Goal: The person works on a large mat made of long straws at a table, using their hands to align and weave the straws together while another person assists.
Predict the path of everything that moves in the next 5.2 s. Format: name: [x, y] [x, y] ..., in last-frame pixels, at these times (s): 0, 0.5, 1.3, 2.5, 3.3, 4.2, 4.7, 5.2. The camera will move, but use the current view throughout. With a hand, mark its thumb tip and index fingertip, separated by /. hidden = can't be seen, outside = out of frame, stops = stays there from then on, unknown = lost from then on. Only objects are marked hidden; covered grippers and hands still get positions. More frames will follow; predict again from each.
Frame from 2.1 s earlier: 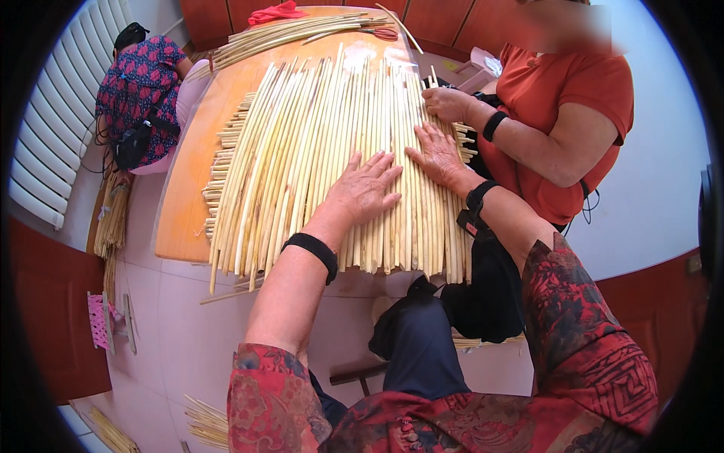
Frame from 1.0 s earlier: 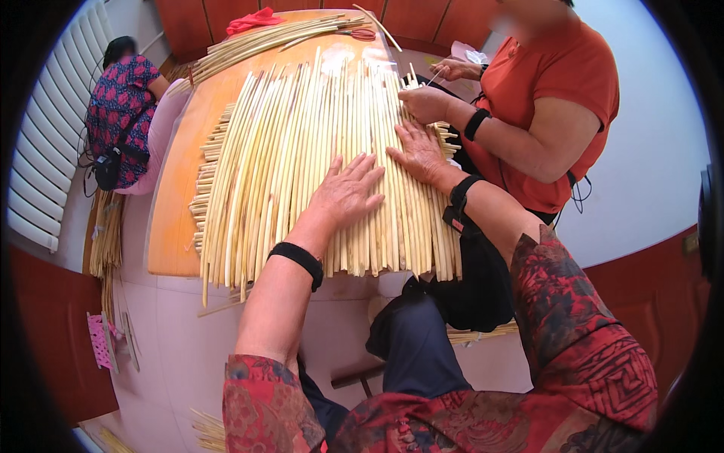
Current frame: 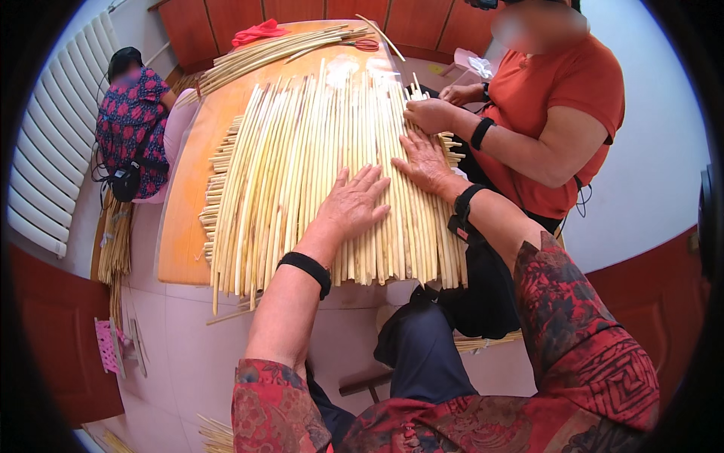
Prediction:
right hand: [393, 160]/[403, 135] [393, 161]/[403, 136] [409, 165]/[409, 144] [398, 190]/[398, 161] [418, 184]/[417, 154] [380, 173]/[378, 154] [392, 159]/[387, 148] [389, 163]/[385, 149]

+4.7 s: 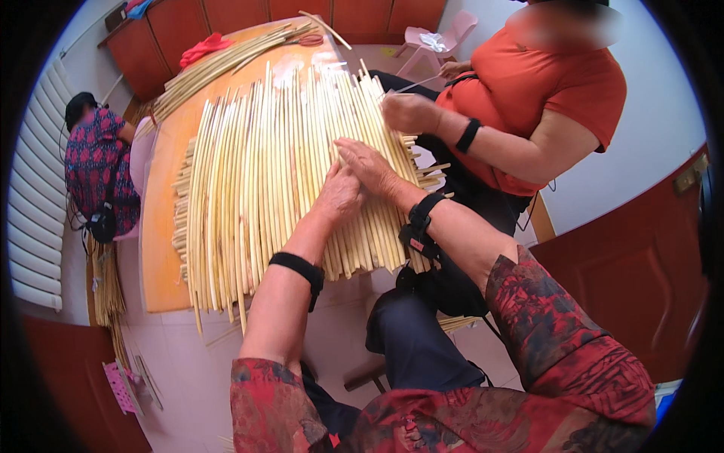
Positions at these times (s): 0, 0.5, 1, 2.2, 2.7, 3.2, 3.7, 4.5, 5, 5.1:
long pale straw: [239, 255] [236, 258] [235, 253] [220, 316] [219, 329] [228, 320] stops
left hand: [367, 190]/[369, 164] [365, 189]/[371, 165] [362, 188]/[364, 170] [272, 219]/[249, 191] [249, 219]/[231, 194] unknown

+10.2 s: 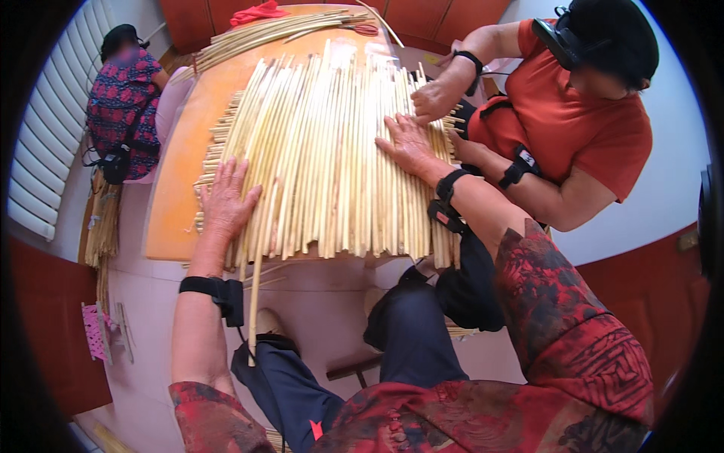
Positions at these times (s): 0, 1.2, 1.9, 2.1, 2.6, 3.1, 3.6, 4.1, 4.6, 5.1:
left hand: [257, 189]/[242, 162] [209, 211]/[197, 193] [211, 223]/[196, 204] [212, 224]/[195, 205] [214, 224]/[198, 206] [224, 223]/[205, 206] [261, 140]/[247, 124] [267, 149]/[246, 131] [262, 155]/[241, 134] [269, 154]/[258, 133]

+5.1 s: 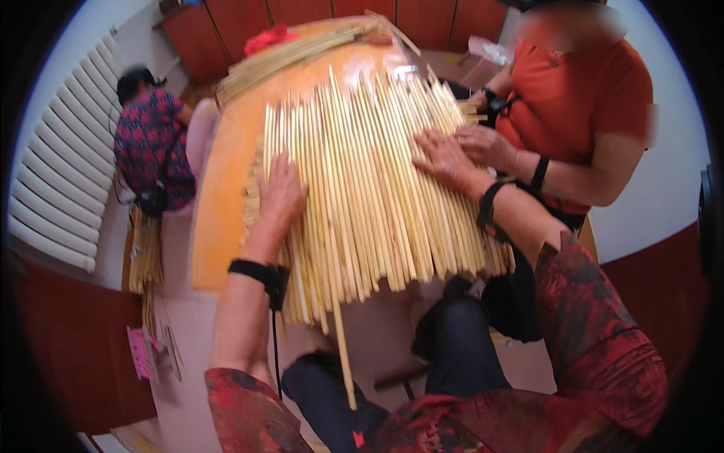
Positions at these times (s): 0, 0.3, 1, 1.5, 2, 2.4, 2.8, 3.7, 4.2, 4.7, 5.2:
left hand: [313, 184]/[298, 162] [368, 218]/[367, 188] [363, 218]/[366, 190] [365, 217]/[370, 191] [373, 289]/[379, 248] [379, 273]/[379, 247] [383, 280]/[381, 250] [425, 240]/[423, 207] unknown

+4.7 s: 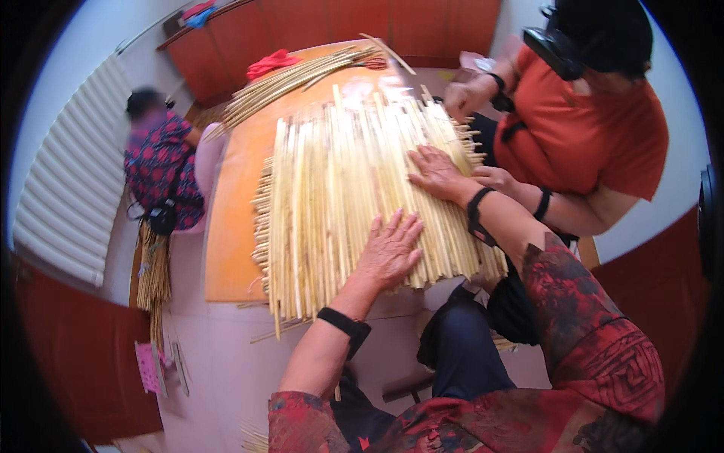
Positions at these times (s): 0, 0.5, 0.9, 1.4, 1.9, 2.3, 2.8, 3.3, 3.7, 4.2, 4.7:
left hand: [419, 251]/[418, 222] [414, 251]/[414, 223] [413, 250]/[412, 221] [414, 249]/[412, 221] [418, 248]/[418, 217] [429, 243]/[425, 214] [386, 215]/[370, 188] [337, 227]/[314, 205] [327, 233]/[306, 210] [369, 222]/[362, 193] [380, 228]/[374, 200]
right hand: [410, 177]/[412, 152] [401, 188]/[409, 162] [407, 206]/[415, 179] unknown

